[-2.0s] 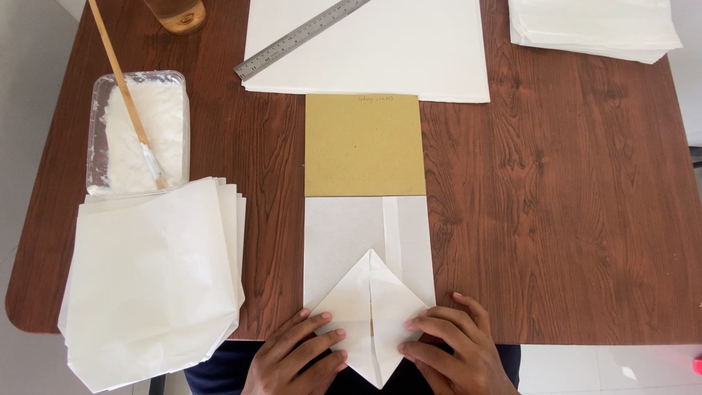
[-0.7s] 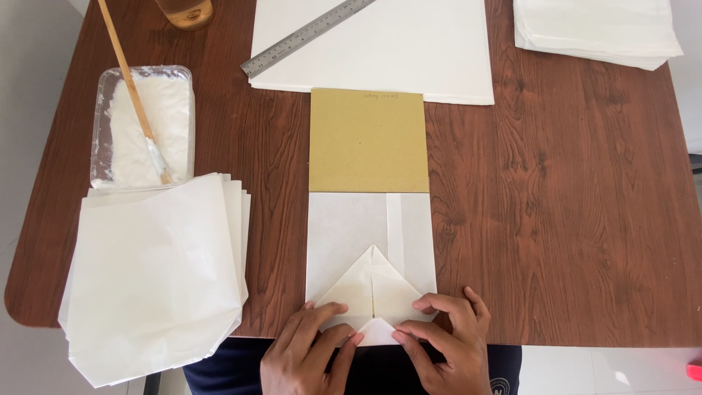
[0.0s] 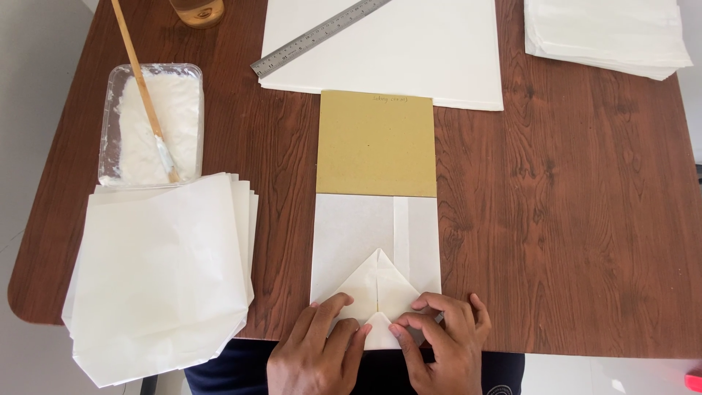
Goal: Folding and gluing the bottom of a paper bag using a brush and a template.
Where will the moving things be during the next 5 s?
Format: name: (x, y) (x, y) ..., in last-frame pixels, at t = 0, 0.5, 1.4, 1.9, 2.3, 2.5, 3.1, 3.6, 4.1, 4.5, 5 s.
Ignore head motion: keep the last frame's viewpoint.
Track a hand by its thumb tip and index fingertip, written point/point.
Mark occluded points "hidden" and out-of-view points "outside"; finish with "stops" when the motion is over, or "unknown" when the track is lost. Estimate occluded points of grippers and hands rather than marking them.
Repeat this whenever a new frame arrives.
left hand: (363, 318)/(349, 331) (361, 316)/(346, 334) (361, 318)/(347, 323) (375, 312)/(354, 293) (372, 315)/(356, 269) (373, 315)/(357, 273) (373, 314)/(352, 272) (370, 313)/(351, 273) (369, 315)/(352, 274) (358, 291)/(355, 267) (354, 290)/(356, 275)
right hand: (395, 323)/(399, 325) (392, 322)/(400, 323) (401, 336)/(430, 304) (381, 312)/(409, 282) (411, 342)/(437, 296) (403, 333)/(433, 281) (394, 333)/(419, 253) (368, 327)/(402, 238) (376, 321)/(405, 239) (384, 317)/(395, 276) (399, 296)/(399, 288)

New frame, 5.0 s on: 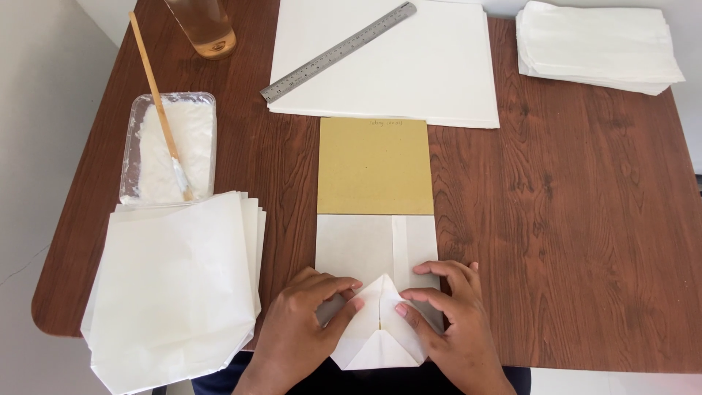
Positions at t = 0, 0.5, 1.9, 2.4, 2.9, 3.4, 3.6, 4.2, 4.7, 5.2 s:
left hand: (357, 301)/(359, 287) (360, 307)/(358, 307) (390, 289)/(388, 290) (385, 274)/(386, 285) (385, 267)/(384, 277) (396, 295)/(393, 301) (397, 309)/(393, 314) (378, 339)/(384, 339) (383, 348)/(384, 338) (391, 378)/(386, 340)
right hand: (401, 307)/(401, 300) (406, 306)/(398, 304) (399, 301)/(401, 295) (403, 333)/(385, 325) (370, 359)/(374, 315) (376, 360)/(380, 321) (396, 353)/(386, 331) (397, 351)/(395, 349) (398, 350)/(394, 356) (394, 352)/(386, 330)

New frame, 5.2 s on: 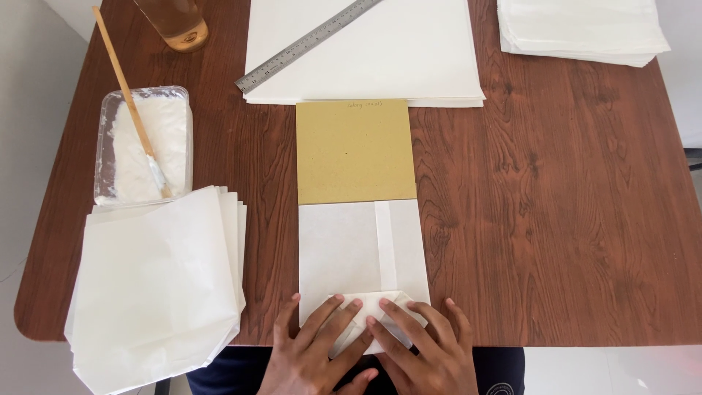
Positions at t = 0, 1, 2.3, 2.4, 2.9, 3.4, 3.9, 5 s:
white paper bag: (362, 275) (361, 281) (362, 287) (363, 287) (363, 290) (360, 284) (359, 285) (354, 291)
yellow-brown cardboard template: (355, 151) (355, 151) (350, 162) (351, 162) (353, 162) (353, 158) (360, 159) (350, 165)
left hand: (378, 366)/(372, 328) (350, 332)/(350, 325) (341, 363)/(363, 350) (342, 364)/(363, 350) (351, 326)/(362, 311) (368, 326)/(369, 296) (357, 332)/(366, 300) (362, 388)/(350, 352)
right hand: (381, 340)/(371, 319) (376, 327)/(377, 292) (379, 374)/(384, 361) (385, 366)/(384, 360) (400, 319)/(400, 308) (394, 302)/(393, 300) (385, 306)/(381, 294) (379, 352)/(371, 355)

